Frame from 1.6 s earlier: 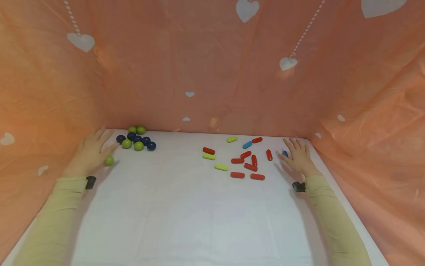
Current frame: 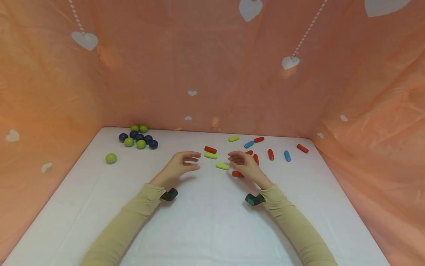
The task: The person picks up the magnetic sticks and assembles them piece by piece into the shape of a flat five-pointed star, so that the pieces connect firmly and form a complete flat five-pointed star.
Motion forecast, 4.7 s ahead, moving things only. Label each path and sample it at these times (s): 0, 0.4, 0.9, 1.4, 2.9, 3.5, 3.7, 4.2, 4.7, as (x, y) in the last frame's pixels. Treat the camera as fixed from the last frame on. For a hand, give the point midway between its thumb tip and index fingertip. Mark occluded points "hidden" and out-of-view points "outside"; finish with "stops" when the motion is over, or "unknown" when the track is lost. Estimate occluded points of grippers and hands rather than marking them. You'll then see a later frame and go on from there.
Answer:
yellow-green magnetic stick: (222, 166) (222, 166) (222, 166) (223, 167) (198, 183) stops
left hand: (197, 161) (209, 165) (216, 164) (215, 166) (190, 182) (143, 155) (125, 150) (112, 153) (116, 156)
right hand: (227, 160) (224, 165) (223, 166) (222, 166) (195, 185) stops

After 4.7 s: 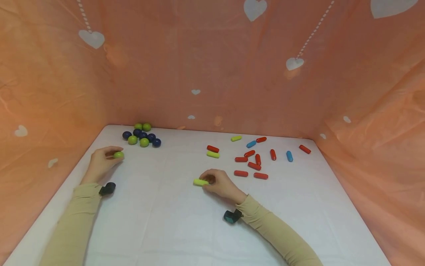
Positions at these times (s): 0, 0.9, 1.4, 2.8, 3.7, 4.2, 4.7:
yellow-green magnetic stick: (213, 154) (213, 154) (213, 154) (213, 154) (212, 156) (203, 169) (201, 170)
green magnetic ball: (119, 156) (177, 167) (188, 175) stops
left hand: (120, 154) (177, 166) (189, 175) stops
right hand: (198, 183) (199, 182) (199, 182) (211, 154) (208, 156) (200, 170) (199, 169)

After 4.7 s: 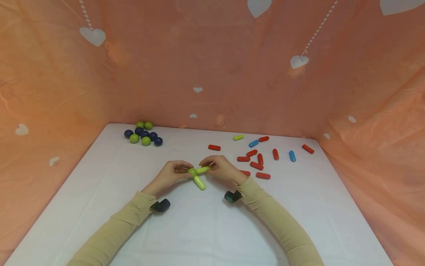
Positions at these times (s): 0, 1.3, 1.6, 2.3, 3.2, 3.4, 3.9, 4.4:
yellow-green magnetic stick: (199, 183) (199, 181) (200, 181) (203, 175) (207, 173) (207, 170) stops
yellow-green magnetic stick: (203, 170) (201, 168) (200, 169) (193, 168) (193, 174) (194, 175) (195, 178) (194, 181)
green magnetic ball: (192, 172) (192, 173) (192, 174) (192, 179) (200, 184) (204, 183) stops
left hand: (190, 171) (191, 172) (190, 173) (190, 169) (189, 172) (190, 175) (189, 176) (168, 158)
right hand: (201, 169) (201, 180) (199, 184) (203, 174) (205, 167) (205, 169) stops

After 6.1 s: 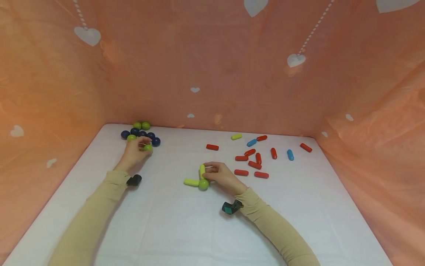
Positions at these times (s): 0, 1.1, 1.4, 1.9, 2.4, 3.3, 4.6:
yellow-green magnetic stick: (191, 182) (194, 185) (194, 185) (194, 185) (194, 183) (196, 178) (194, 173)
green magnetic ball: (148, 148) (192, 161) (194, 160) (196, 161) (198, 161) (206, 162) (210, 161)
left hand: (148, 146) (189, 158) (191, 158) (192, 159) (189, 171) (190, 176) (183, 166)

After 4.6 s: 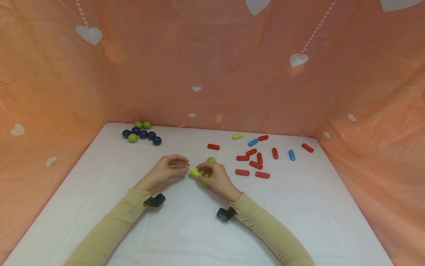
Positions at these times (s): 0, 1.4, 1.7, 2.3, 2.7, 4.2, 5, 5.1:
yellow-green magnetic stick: (208, 173) (208, 173) (208, 173) (208, 174) (209, 174) (205, 173) (201, 179) (201, 179)
green magnetic ball: (203, 183) (203, 184) (204, 183) (204, 184) (204, 184) (197, 180) (188, 180) (188, 180)
green magnetic ball: (211, 161) (211, 161) (211, 161) (211, 161) (211, 161) (214, 165) (214, 178) (213, 179)
green magnetic ball: (133, 137) (132, 138) (138, 145) (175, 160) (186, 165) (186, 159) (193, 158) (193, 158)
left hand: (184, 166) (135, 137) (138, 144) (173, 158) (185, 163) (184, 159) (190, 159) (190, 159)
right hand: (194, 174) (193, 174) (193, 174) (193, 174) (194, 174) (205, 164) (214, 164) (218, 153)

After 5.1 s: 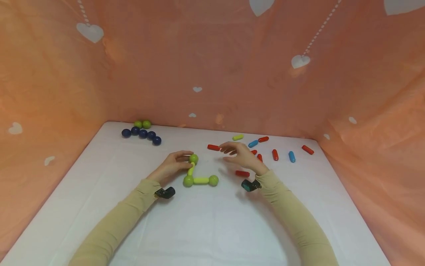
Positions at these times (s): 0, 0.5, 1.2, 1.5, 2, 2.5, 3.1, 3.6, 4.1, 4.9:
yellow-green magnetic stick: (201, 180) (200, 183) (199, 186) (199, 187) (199, 187) (199, 187) (199, 187) (198, 183) (206, 181) (213, 173)
yellow-green magnetic stick: (191, 170) (191, 171) (192, 173) (191, 173) (191, 173) (191, 173) (191, 174) (186, 174) (189, 179) (201, 183)
yellow-green magnetic stick: (238, 137) (238, 137) (237, 141) (232, 137) (212, 154) (208, 160) (205, 160) (195, 157) (187, 159) (183, 173)
green magnetic ball: (188, 180) (187, 182) (187, 184) (186, 184) (186, 185) (186, 185) (186, 186) (186, 186) (197, 190) (214, 184)
green magnetic ball: (213, 180) (213, 183) (212, 187) (211, 188) (211, 189) (212, 189) (212, 188) (210, 181) (214, 172) (210, 164)
green magnetic ball: (193, 159) (194, 160) (196, 162) (196, 163) (196, 162) (197, 162) (196, 164) (187, 162) (183, 169) (189, 183)
left hand: (190, 159) (191, 161) (193, 163) (193, 163) (193, 163) (193, 163) (193, 160) (186, 160) (183, 163) (181, 168)
right hand: (219, 154) (231, 134) (233, 139) (225, 139) (206, 153) (201, 161) (201, 159) (207, 176) (209, 174) (207, 159)

